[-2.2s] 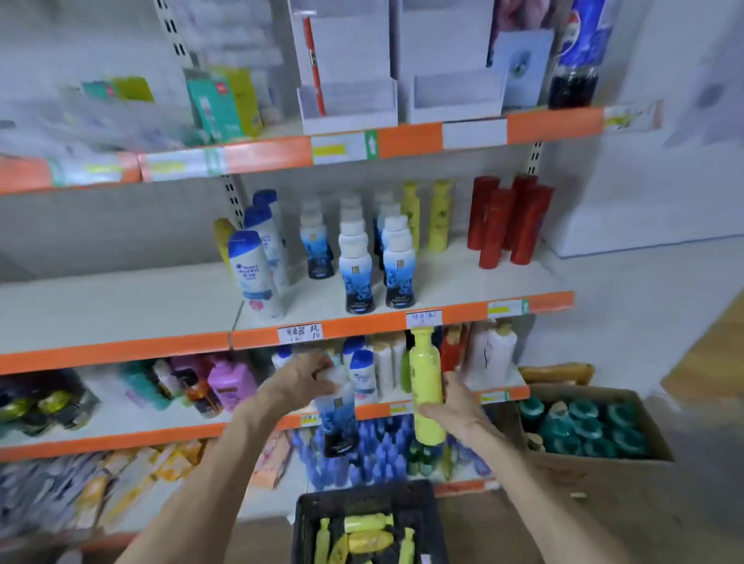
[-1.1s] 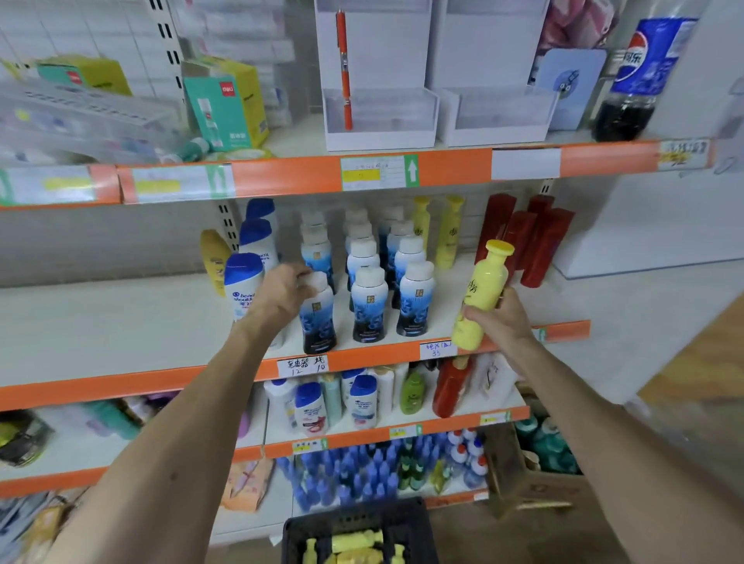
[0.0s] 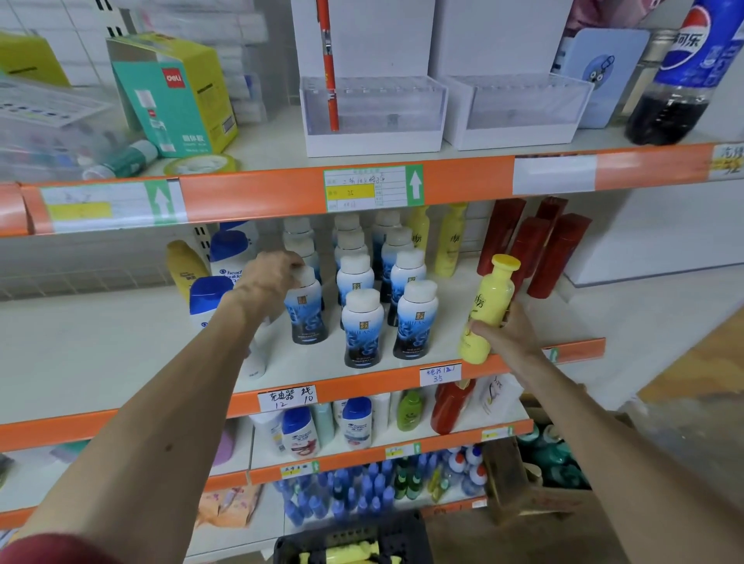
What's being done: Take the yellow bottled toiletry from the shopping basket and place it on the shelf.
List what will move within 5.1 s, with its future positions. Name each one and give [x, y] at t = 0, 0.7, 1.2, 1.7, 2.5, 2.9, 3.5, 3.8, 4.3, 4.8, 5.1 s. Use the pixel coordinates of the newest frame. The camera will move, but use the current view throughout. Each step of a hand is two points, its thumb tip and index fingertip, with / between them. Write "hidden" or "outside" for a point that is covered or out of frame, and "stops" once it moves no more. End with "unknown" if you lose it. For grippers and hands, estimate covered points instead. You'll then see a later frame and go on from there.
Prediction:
pale yellow bottle with round cap: [489, 309] [480, 312] [506, 303] [514, 306] [479, 277] [452, 263] [450, 260] [440, 255] stops
left hand: [291, 282]/[299, 268] [296, 285]/[294, 254] [317, 276]/[327, 271] [317, 360]/[316, 329] [312, 370]/[316, 348] [305, 369]/[313, 347] [307, 382]/[314, 352] [302, 388]/[307, 357] [305, 387]/[311, 359] [301, 389]/[308, 361] [298, 390]/[308, 360]
right hand: [466, 324]/[487, 308] [460, 326]/[482, 311] [481, 318]/[504, 299] [493, 313]/[508, 295] [465, 280]/[476, 267] [443, 270]/[449, 254] [437, 267]/[447, 255] [429, 262]/[436, 250] [426, 259]/[435, 249] [421, 263]/[434, 250] [461, 284]/[473, 272]

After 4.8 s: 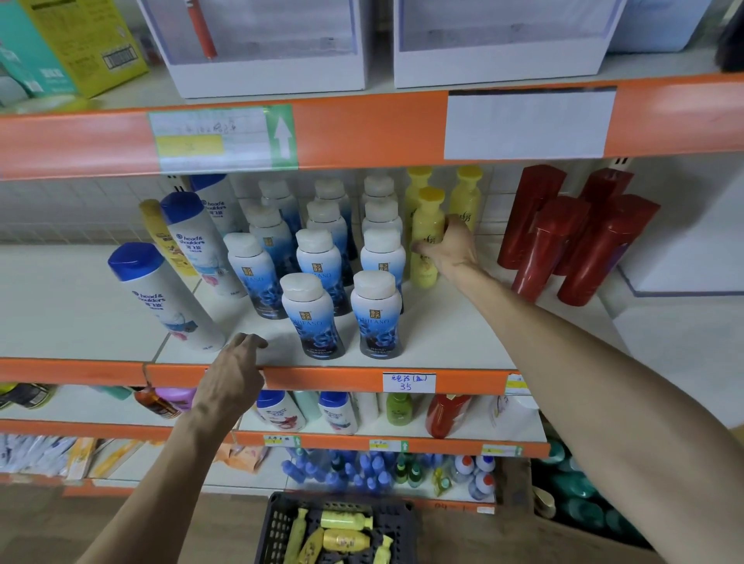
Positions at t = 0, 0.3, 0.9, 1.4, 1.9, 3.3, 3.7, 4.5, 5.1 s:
pale yellow bottle with round cap: [427, 236] [427, 216] stops
pale yellow bottle with round cap: hidden hidden outside outside outside outside outside outside [444, 481]
pale yellow bottle with round cap: [382, 552] [382, 552] [382, 552] [382, 552] [382, 552] [388, 560] outside [509, 427] [539, 348]
left hand: [245, 374]/[262, 343] [234, 375]/[256, 343] [138, 487]/[164, 431] [161, 506]/[184, 455] outside/[286, 557] outside outside [397, 555]/[333, 423] [475, 357]/[435, 302]
right hand: [411, 245]/[435, 230] [449, 278]/[473, 264] [294, 482]/[314, 459] [288, 524]/[330, 472] outside/[346, 559] outside/[387, 553] outside [502, 533]/[564, 506] [534, 388]/[588, 359]

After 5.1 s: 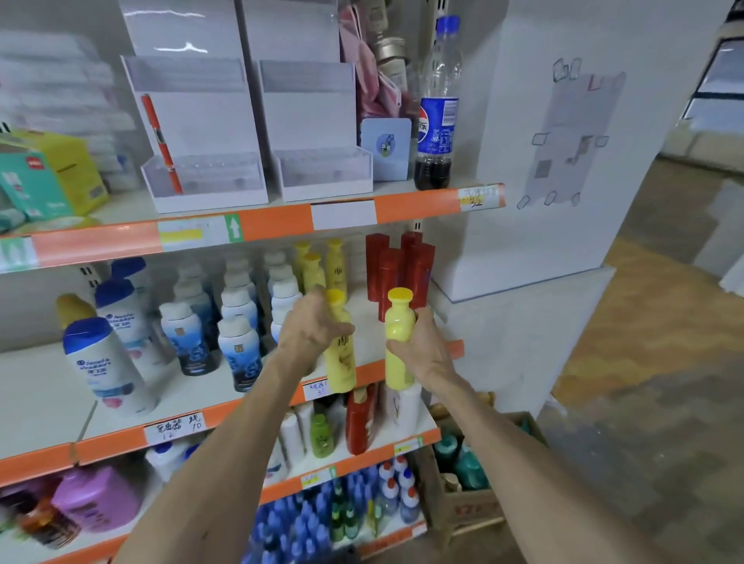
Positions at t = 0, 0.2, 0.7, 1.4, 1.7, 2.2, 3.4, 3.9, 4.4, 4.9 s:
pale yellow bottle with round cap: [338, 347] [340, 332] [331, 308] [330, 307] [331, 302] stops
pale yellow bottle with round cap: [399, 340] [395, 318] [370, 290] [360, 287] [360, 284] [357, 288] [360, 292] [360, 293] [352, 287] [348, 282]
left hand: [352, 328]/[326, 306] [350, 318]/[328, 296] [340, 302]/[317, 273] [337, 304]/[322, 279] [337, 301]/[321, 274] [331, 302]/[317, 275] stops
right hand: [387, 341]/[407, 319] [383, 324]/[401, 304] [356, 301]/[372, 284] [348, 299]/[359, 282] [349, 297]/[362, 281] [342, 306]/[359, 290] [343, 315]/[358, 291] [355, 320]/[358, 297] [346, 311]/[353, 297] [343, 304]/[348, 293]

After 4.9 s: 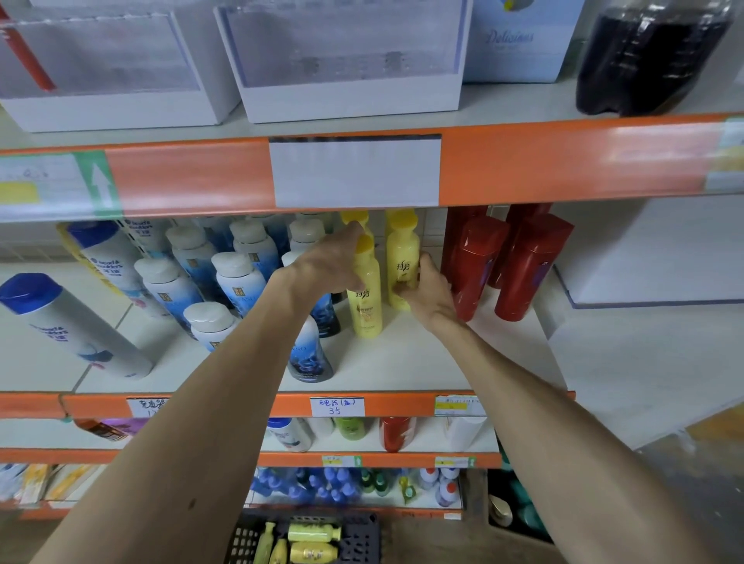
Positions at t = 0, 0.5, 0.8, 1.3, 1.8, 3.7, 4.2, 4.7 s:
pale yellow bottle with round cap: [264, 544] [264, 544] [264, 544] [264, 544] [264, 544] [264, 544] [264, 544] outside
left hand: [363, 289]/[361, 243] [364, 288]/[360, 243] [363, 287]/[359, 242] [359, 291]/[357, 240] [340, 275]/[348, 234] outside unknown
right hand: [394, 287]/[405, 269] [394, 283]/[406, 267] [393, 299]/[414, 267] [425, 313]/[437, 286] [402, 304]/[407, 284] outside [334, 551]/[339, 540] [313, 554]/[325, 537]

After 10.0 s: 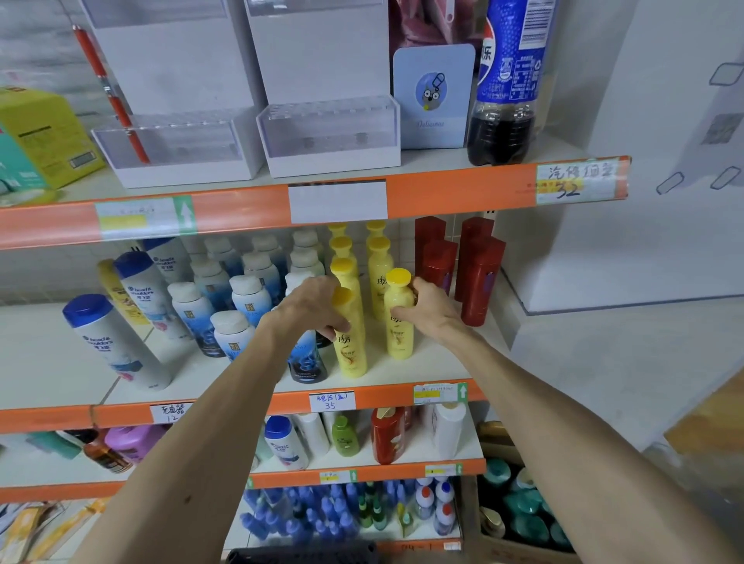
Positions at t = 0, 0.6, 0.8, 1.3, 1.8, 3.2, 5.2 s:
pale yellow bottle with round cap: [350, 334] [347, 335] [347, 335] [348, 334] [348, 335] [300, 357] hidden
pale yellow bottle with round cap: [400, 314] [392, 304] [392, 302] [390, 297] [390, 296] [323, 325] hidden
left hand: [346, 329]/[339, 298] [345, 330]/[340, 294] [345, 331]/[341, 296] [346, 329]/[342, 295] [345, 331]/[343, 299] [144, 436]/[161, 400] outside
right hand: [392, 311]/[403, 297] [382, 305]/[388, 286] [384, 298]/[390, 279] [383, 293]/[390, 273] [382, 292]/[391, 271] [248, 433]/[256, 431] outside

